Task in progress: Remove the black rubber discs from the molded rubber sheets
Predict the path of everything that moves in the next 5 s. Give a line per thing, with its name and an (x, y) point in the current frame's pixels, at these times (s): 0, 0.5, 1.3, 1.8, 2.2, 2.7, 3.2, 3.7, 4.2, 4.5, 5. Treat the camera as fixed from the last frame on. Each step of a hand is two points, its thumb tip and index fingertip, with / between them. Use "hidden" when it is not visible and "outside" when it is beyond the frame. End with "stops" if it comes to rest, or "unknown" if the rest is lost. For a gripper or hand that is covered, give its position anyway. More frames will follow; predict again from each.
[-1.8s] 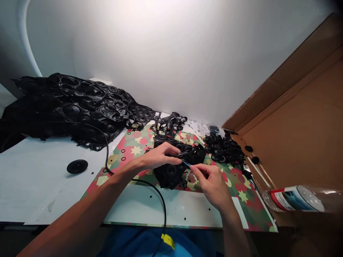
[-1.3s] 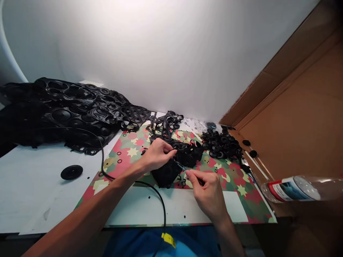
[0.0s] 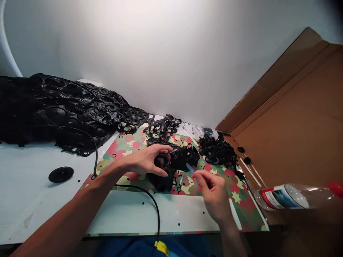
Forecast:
blue-tipped tweezers: (191, 169) (177, 173) (182, 173) (175, 168) (184, 171) (181, 172) (181, 172) (181, 168) (178, 170) (177, 172) (181, 188)
black rubber disc: hidden hidden hidden hidden hidden hidden hidden hidden (167, 176) (167, 176) (173, 180)
left hand: (170, 176)/(175, 159) (169, 178)/(175, 159) (175, 174)/(173, 160) (172, 174)/(164, 157) (173, 170)/(168, 157) (174, 171)/(171, 161) (176, 174)/(173, 157) (172, 175)/(171, 161) (174, 171)/(173, 157) (178, 162)/(175, 159) (177, 153)/(168, 150)
right hand: (196, 172)/(191, 180) (181, 174)/(179, 186) (184, 173)/(181, 185) (182, 171)/(181, 177) (190, 173)/(187, 188) (186, 173)/(184, 187) (185, 173)/(183, 183) (183, 167)/(184, 183) (182, 172)/(181, 185) (181, 173)/(181, 188) (185, 196)/(179, 198)

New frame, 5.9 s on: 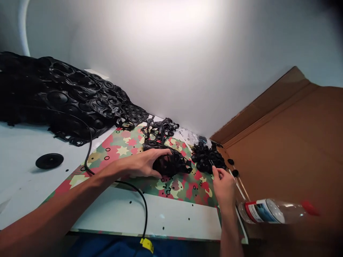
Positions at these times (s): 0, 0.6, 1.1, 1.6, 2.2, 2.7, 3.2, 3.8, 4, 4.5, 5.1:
blue-tipped tweezers: (213, 166) (178, 170) (177, 178) (177, 178) (178, 179) (178, 176) (178, 171) stops
left hand: (166, 179)/(173, 161) (164, 173)/(172, 159) (163, 173)/(174, 159) (164, 172)/(174, 158) (164, 171)/(174, 158) (171, 173)/(175, 157) (175, 172)/(174, 159) (174, 168)/(172, 157) stops
right hand: (214, 166)/(213, 175) (180, 174)/(177, 181) (181, 180)/(176, 189) (181, 180)/(175, 188) (182, 180)/(176, 190) (183, 177)/(177, 187) (182, 174)/(177, 186) (182, 171)/(178, 185) (182, 170)/(179, 186) (185, 173)/(183, 187) (184, 174)/(183, 188)

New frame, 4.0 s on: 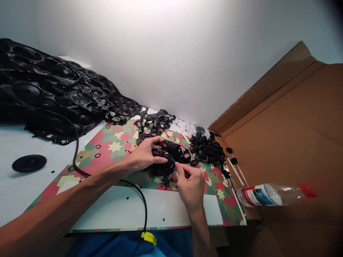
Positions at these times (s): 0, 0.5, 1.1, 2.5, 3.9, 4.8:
blue-tipped tweezers: (176, 164) (177, 163) (176, 166) (174, 165) (168, 171) (174, 176)
left hand: (169, 162)/(164, 148) (170, 162)/(166, 149) (170, 161)/(167, 150) (170, 166)/(166, 152) (166, 151)/(160, 146) (167, 157)/(167, 151)
right hand: (178, 162)/(176, 178) (180, 165)/(180, 179) (180, 167)/(180, 180) (177, 167)/(176, 179) (172, 174)/(173, 192) (174, 180)/(175, 182)

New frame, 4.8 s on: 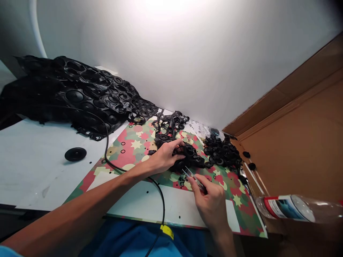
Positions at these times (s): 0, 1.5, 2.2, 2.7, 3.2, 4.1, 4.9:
blue-tipped tweezers: (190, 175) (189, 172) (236, 155) (218, 165) (182, 170) (191, 164) (197, 165)
left hand: (183, 156)/(183, 151) (181, 157)/(181, 154) (187, 158)/(185, 154) (175, 161)/(179, 147) (180, 162)/(182, 147) (185, 164)/(187, 145) (193, 159)/(187, 156)
right hand: (191, 179)/(190, 181) (191, 173)/(201, 182) (238, 155)/(234, 164) (218, 164)/(214, 176) (186, 171)/(188, 188) (195, 167)/(192, 179) (202, 166)/(198, 178)

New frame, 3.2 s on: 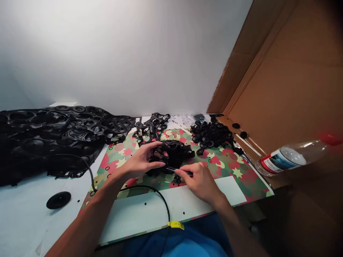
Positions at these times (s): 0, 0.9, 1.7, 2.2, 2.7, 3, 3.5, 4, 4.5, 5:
blue-tipped tweezers: (172, 170) (178, 160) (183, 159) (181, 156) (184, 156) (181, 160) (187, 152) (191, 158) (184, 159) (183, 161)
left hand: (166, 164)/(166, 147) (171, 164)/(169, 144) (174, 157)/(172, 154) (173, 152)/(169, 145) (175, 152)/(174, 151) (176, 155)/(175, 154) (176, 158)/(177, 157) (175, 155)/(175, 155) (175, 153)/(171, 152) (177, 156)/(172, 156)
right hand: (176, 169)/(183, 183) (182, 162)/(185, 174) (187, 159)/(189, 171) (185, 157)/(186, 168) (187, 158)/(187, 166) (184, 162)/(189, 176) (189, 152)/(191, 162) (192, 161)/(193, 169) (186, 163)/(187, 171) (185, 163)/(186, 172)

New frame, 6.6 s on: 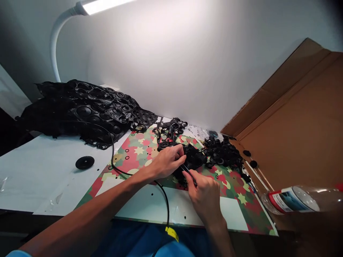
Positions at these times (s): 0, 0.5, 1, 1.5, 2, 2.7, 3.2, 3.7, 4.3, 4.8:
blue-tipped tweezers: (187, 171) (191, 175) (196, 186) (204, 165) (203, 183) (204, 176) (206, 175) (202, 176) (198, 178) (206, 197)
black rubber disc: hidden hidden hidden hidden (198, 176) (198, 171) hidden hidden (190, 181) (197, 196)
left hand: (187, 157)/(181, 159) (185, 151)/(182, 154) (184, 149)/(182, 152) (191, 153)/(186, 155) (181, 147)/(179, 149) (193, 168)/(188, 173) (192, 168)/(190, 175) (190, 170)/(190, 177) (191, 171)/(190, 177) (182, 144)/(177, 153)
right hand: (186, 172)/(189, 181) (194, 180)/(190, 186) (198, 191)/(196, 201) (207, 170)/(202, 176) (204, 191)/(204, 197) (206, 182)/(202, 184) (210, 181)/(208, 179) (205, 177)/(203, 181) (199, 179)/(201, 189) (210, 201)/(211, 212)

